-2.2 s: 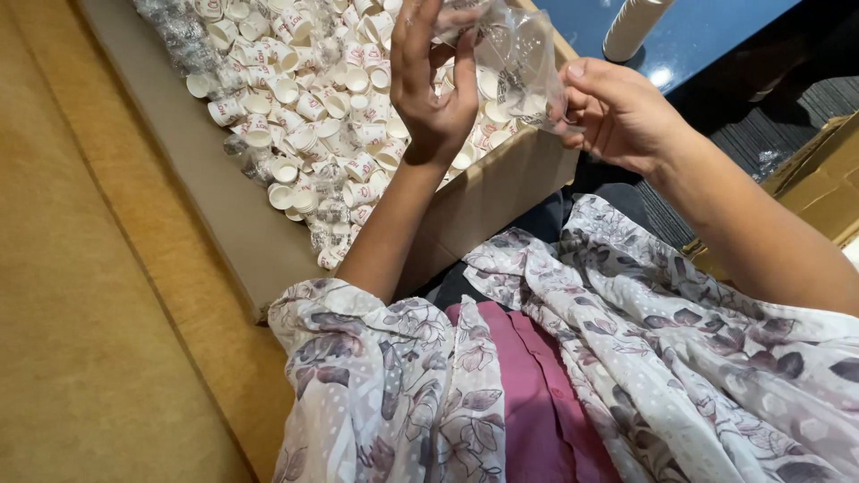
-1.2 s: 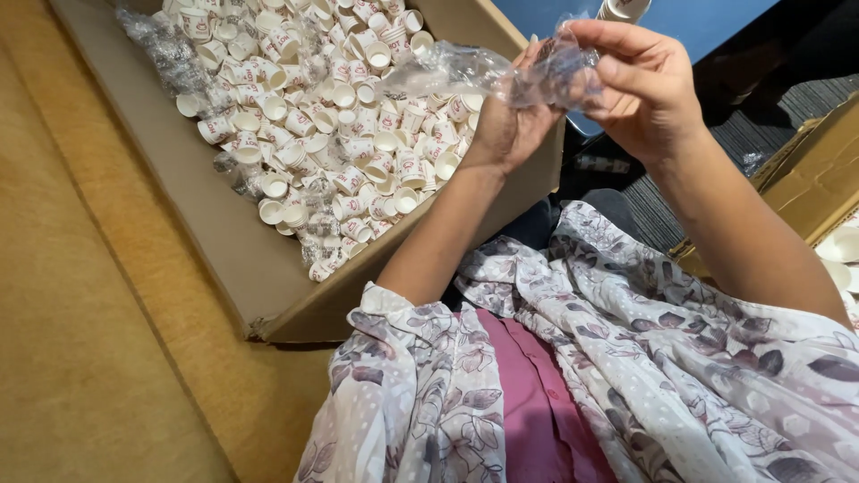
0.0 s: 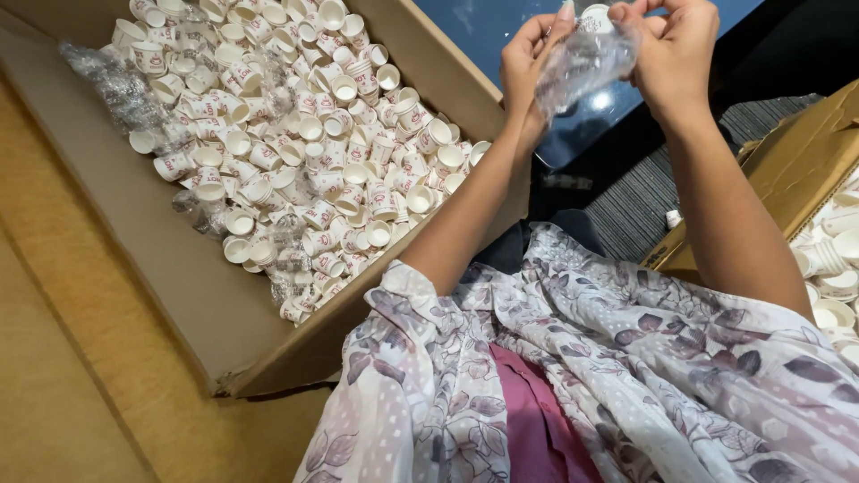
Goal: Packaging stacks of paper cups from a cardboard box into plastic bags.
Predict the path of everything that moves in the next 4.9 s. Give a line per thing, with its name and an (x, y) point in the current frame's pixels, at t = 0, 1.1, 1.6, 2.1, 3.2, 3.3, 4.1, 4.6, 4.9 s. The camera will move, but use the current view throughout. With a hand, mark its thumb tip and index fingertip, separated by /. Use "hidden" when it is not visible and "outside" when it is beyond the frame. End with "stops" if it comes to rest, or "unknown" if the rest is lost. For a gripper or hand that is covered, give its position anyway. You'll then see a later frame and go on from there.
clear plastic bag: (584, 64) (580, 22) (574, 223) (580, 186) (540, 172) (543, 178) (551, 212) (579, 212) (561, 157)
stack of white paper cups: (595, 30) (575, 31) (565, 231) (569, 192) (538, 176) (542, 182) (548, 214) (578, 213) (560, 158)
left hand: (569, 14)/(580, 29) (555, 42)/(539, 44) (551, 95)/(543, 93) (530, 91)/(521, 81) (536, 125)/(538, 115) (540, 127)/(550, 133) (515, 118)/(547, 119) (534, 126)/(545, 161) (495, 112)/(524, 123)
right hand: (620, 10)/(623, 31) (585, 46)/(581, 46) (568, 125)/(542, 130) (577, 122)/(588, 124) (544, 174)/(549, 150) (547, 172)/(560, 155) (562, 143)/(539, 154) (562, 132)/(554, 101) (535, 176)/(544, 130)

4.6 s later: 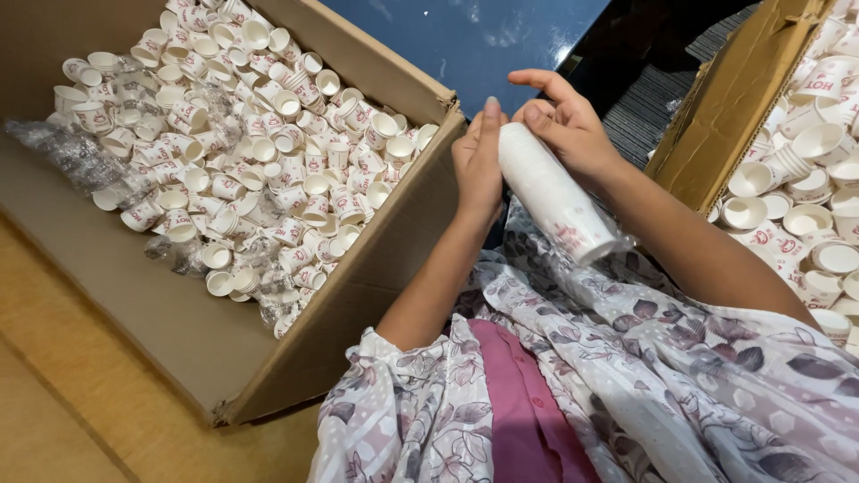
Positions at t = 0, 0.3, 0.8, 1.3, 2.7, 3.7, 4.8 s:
clear plastic bag: (557, 192) (528, 138) (593, 1) outside (379, 43) (379, 43) hidden
stack of white paper cups: (557, 192) (528, 138) (593, 1) outside (379, 43) (379, 43) hidden
stack of white paper cups: hidden hidden hidden hidden hidden (250, 194) (204, 221)
left hand: (497, 109)/(516, 142) (456, 101)/(488, 106) (457, 106)/(484, 115) (250, 188)/(277, 183) (283, 195)/(268, 190) (250, 195)/(259, 198) (182, 228)/(212, 214)
right hand: (526, 111)/(513, 80) (508, 161)/(507, 112) (527, 59)/(542, 29) (479, 21)/outside (353, 225)/(365, 232) (258, 182)/(246, 173) unknown

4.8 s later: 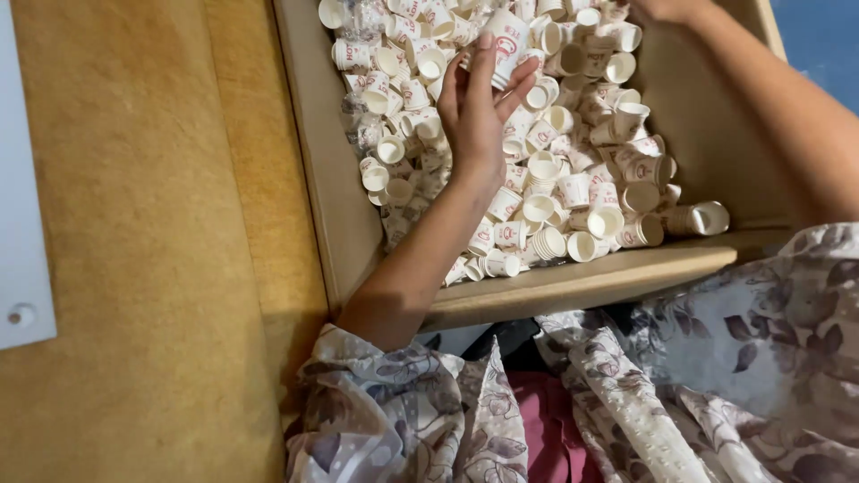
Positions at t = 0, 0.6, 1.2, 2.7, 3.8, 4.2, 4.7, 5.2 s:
stack of white paper cups: (503, 48) (505, 9) (574, 38) (563, 60) (541, 51) (543, 51) (567, 69) (546, 56)
left hand: (493, 42)/(503, 41) (481, 2)/(500, 10) (567, 23)/(567, 32) (551, 36)/(555, 40) (540, 13)/(550, 29) (525, 14)/(545, 24) (567, 25)/(574, 67) (546, 15)/(556, 32)

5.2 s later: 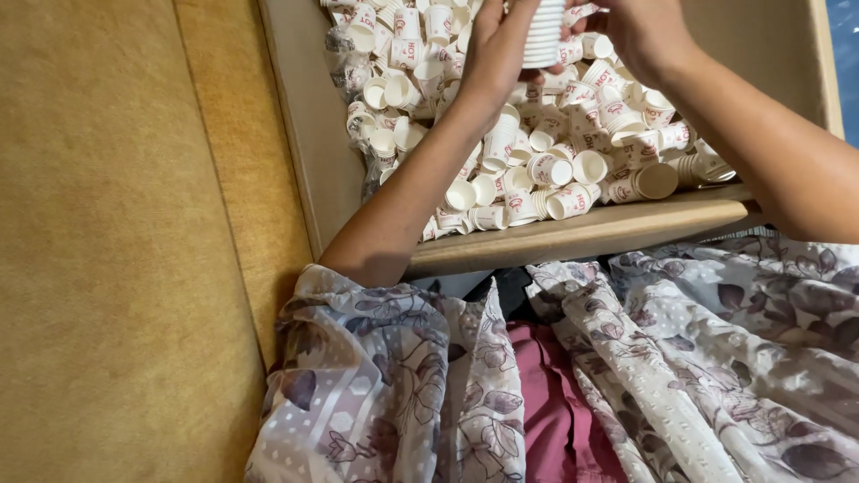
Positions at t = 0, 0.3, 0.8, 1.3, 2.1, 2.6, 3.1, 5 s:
stack of white paper cups: (544, 32) (537, 35) (530, 33) (564, 64) (551, 49) (565, 58) (553, 53) (545, 47)
left hand: outside/(554, 7) outside outside/(547, 3) (577, 36)/(574, 52) outside/(549, 24) (566, 14)/outside (553, 9)/outside (537, 0)/(542, 20)
right hand: (598, 3)/(579, 4) (529, 167)/(488, 134) (566, 26)/(542, 29) outside/(600, 1) (530, 162)/(499, 139) unknown

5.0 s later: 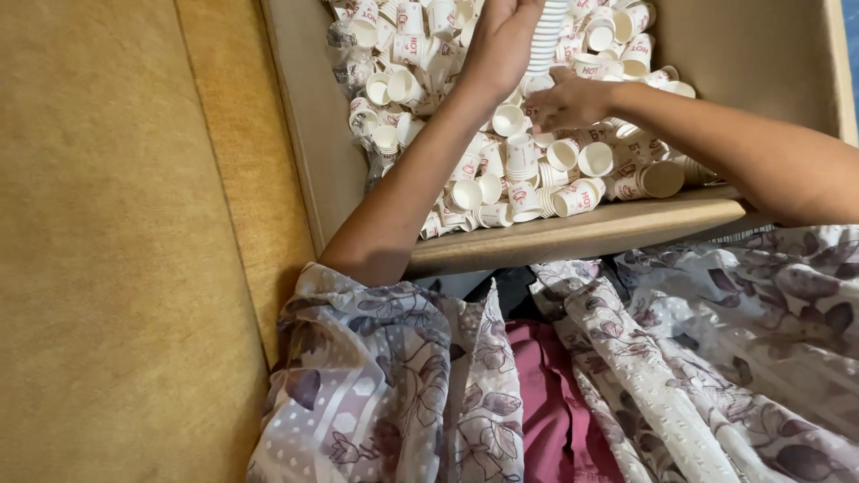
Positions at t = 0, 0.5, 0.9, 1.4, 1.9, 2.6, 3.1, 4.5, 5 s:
stack of white paper cups: (546, 34) (560, 42) (568, 36) (603, 8) outside outside outside stops
clear plastic bag: hidden hidden hidden hidden hidden outside (800, 96) (809, 227) outside
left hand: outside/(543, 4) outside (576, 33)/outside (581, 2)/outside (501, 50)/(510, 23) outside (679, 77)/(679, 57) outside outside

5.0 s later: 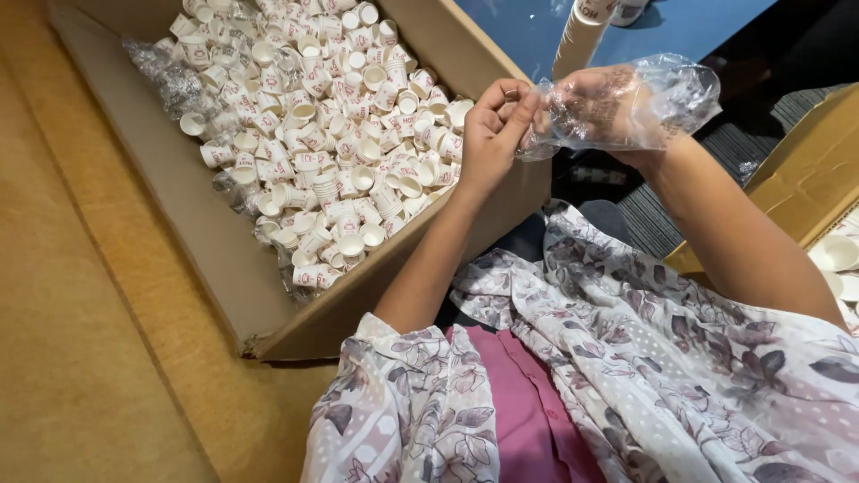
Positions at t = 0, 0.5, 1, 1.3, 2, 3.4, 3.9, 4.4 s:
stack of white paper cups: (582, 38) (582, 38) (582, 38) outside outside outside outside outside
clear plastic bag: (624, 105) (603, 18) outside outside (655, 0) outside outside outside
left hand: (532, 99)/(536, 97) (563, 11)/(563, 7) outside (548, 13)/(547, 19) outside outside/(568, 9) (566, 3)/(562, 17) (560, 39)/(558, 37)
right hand: (570, 110)/(557, 100) outside outside (598, 24)/(598, 9) (600, 27)/(595, 17) outside outside (613, 22)/(622, 18)

